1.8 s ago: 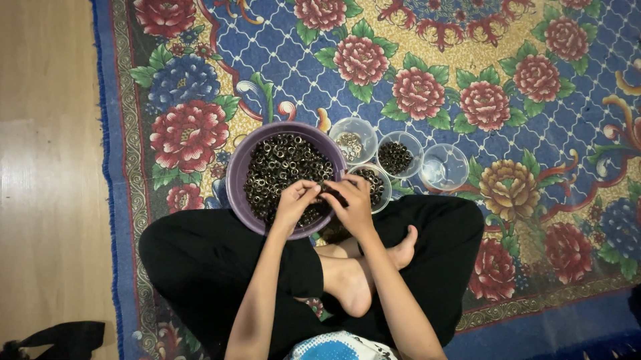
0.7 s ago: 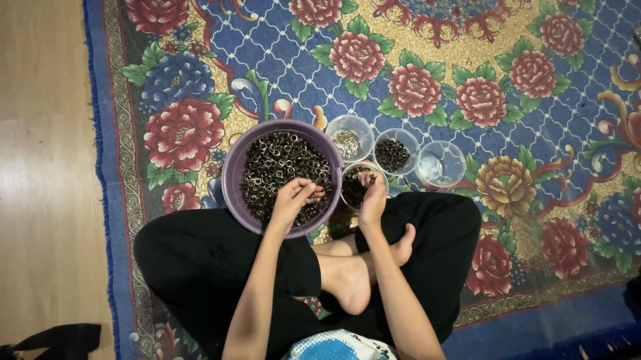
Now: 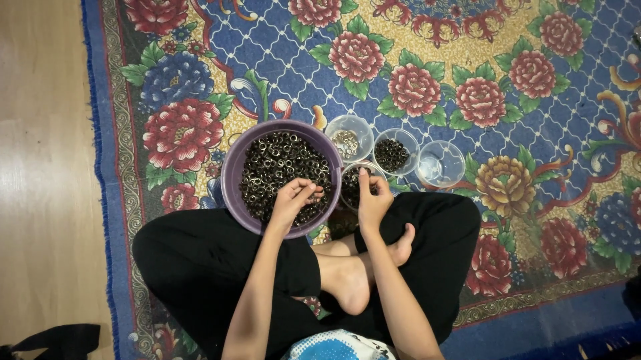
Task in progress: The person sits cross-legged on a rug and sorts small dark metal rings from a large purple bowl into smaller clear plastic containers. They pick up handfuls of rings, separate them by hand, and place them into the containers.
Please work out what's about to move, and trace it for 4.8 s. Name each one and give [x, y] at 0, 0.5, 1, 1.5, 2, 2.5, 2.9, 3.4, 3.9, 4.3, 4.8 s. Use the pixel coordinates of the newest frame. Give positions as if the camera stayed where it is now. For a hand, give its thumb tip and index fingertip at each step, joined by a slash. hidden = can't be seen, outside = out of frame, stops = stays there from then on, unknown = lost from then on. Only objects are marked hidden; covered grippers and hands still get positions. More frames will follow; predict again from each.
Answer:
handful of dark metal rings: [314, 195] [315, 194] [312, 190] [302, 186] [305, 188] [308, 189] hidden hidden hidden hidden hidden
left hand: [313, 185]/[314, 186] [315, 186]/[316, 186] [316, 187]/[317, 180] [306, 186]/[308, 171] [299, 180]/[309, 172] [302, 182]/[314, 172] [301, 181]/[305, 172] [293, 189]/[290, 185] [319, 190]/[320, 185] [319, 188]/[319, 185] [312, 182]/[309, 181]
right hand: [362, 172]/[363, 186] [353, 173]/[357, 176] [337, 180]/[337, 179] [376, 173]/[377, 167] [334, 178]/[342, 169] [318, 191]/[317, 186] [331, 177]/[335, 172] [358, 173]/[361, 166] [323, 187]/[323, 180] [323, 187]/[328, 186] [345, 174]/[354, 167]

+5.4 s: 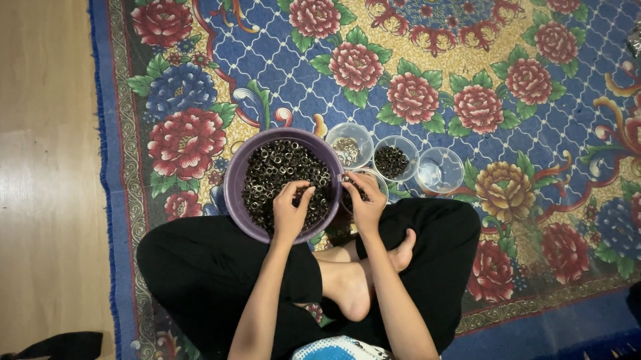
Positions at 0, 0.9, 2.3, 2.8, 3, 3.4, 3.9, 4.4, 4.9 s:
left hand: [312, 187]/[310, 185] [312, 187]/[310, 185] [305, 183]/[320, 187] [316, 192]/[322, 180] [312, 192]/[318, 177] [303, 195]/[298, 181] [310, 187]/[313, 184] [319, 196]/[318, 182] [315, 194]/[312, 182]
right hand: [342, 181]/[349, 172] [366, 179]/[366, 173] [336, 182]/[341, 185] [323, 194]/[322, 190] [323, 195]/[321, 191] [351, 179]/[357, 187] [323, 194]/[324, 181] [328, 189]/[329, 186] [338, 185]/[348, 189]

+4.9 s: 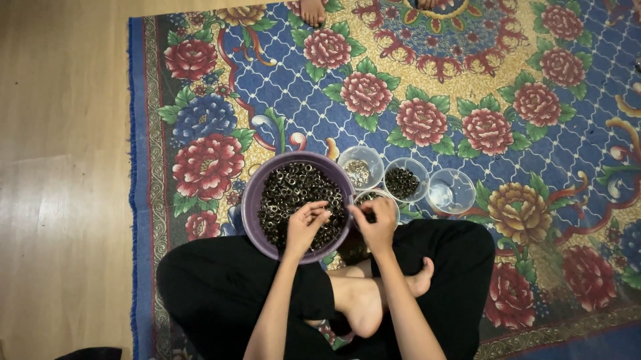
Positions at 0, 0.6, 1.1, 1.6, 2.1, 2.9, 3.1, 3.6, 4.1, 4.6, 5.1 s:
right hand: [350, 206]/[361, 210] [359, 205]/[361, 198] [336, 217]/[336, 207] [343, 210]/[341, 207] [370, 195]/[373, 195] [385, 193]/[378, 195] [388, 195]/[381, 198] [389, 192]/[394, 188] [395, 192]/[397, 191] [367, 193]/[372, 178] [343, 208]/[342, 204]

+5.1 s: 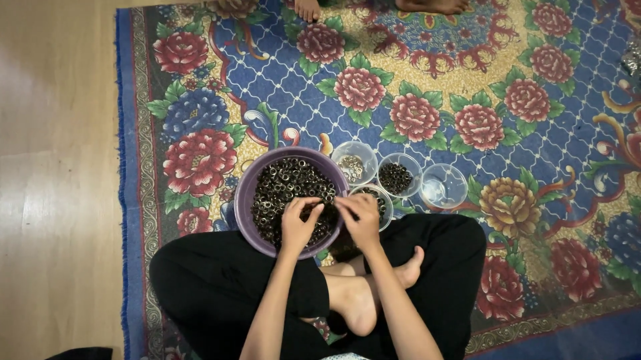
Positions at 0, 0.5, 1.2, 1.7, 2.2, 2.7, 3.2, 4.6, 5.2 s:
left hand: [322, 206]/[320, 201] [317, 207]/[320, 204] [323, 209]/[322, 202] [321, 211]/[321, 206] [313, 202]/[320, 199] [316, 203]/[323, 200] [312, 200]/[321, 204] [317, 207]/[321, 195] [316, 220]/[320, 192]
right hand: [337, 204]/[336, 200] [388, 193]/[381, 186] [346, 199]/[345, 203] [375, 192]/[370, 195] [331, 209]/[334, 195] [327, 214]/[326, 206] [341, 202]/[338, 207] [331, 213]/[334, 201] [356, 202]/[361, 191]

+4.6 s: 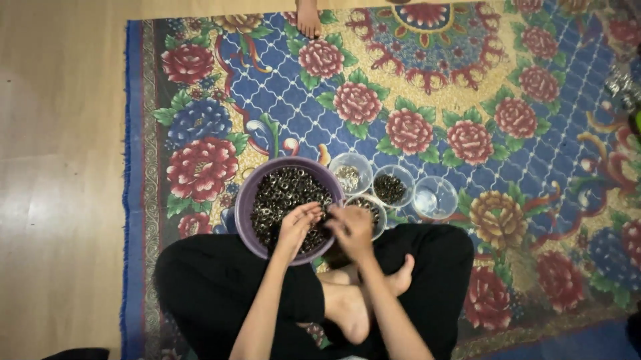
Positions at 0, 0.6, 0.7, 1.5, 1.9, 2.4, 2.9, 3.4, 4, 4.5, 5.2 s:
right hand: [327, 221]/[330, 209] [351, 210]/[356, 200] [335, 218]/[340, 211] [349, 211]/[347, 204] [319, 227]/[321, 215] [327, 218]/[328, 215] [391, 196]/[393, 199] [376, 195]/[378, 193] [324, 219]/[326, 206] [336, 208]/[338, 205] [325, 218]/[323, 216]

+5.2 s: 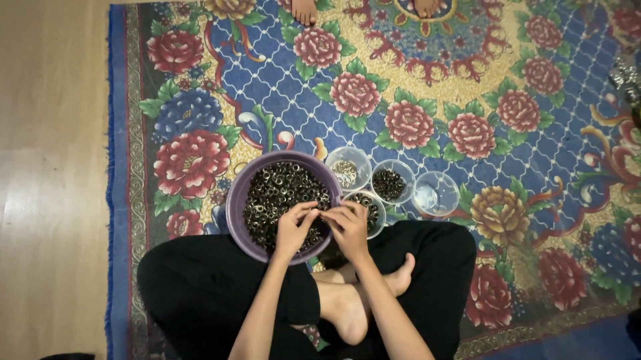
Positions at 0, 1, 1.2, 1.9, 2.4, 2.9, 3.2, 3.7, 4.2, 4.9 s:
right hand: [324, 215]/[322, 213] [324, 218]/[320, 208] [324, 219]/[321, 212] [337, 206]/[337, 204] [319, 218]/[321, 203] [376, 208]/[369, 204] [351, 205]/[349, 202] [327, 210]/[325, 205] [323, 212]/[322, 204] [384, 189]/[394, 184]

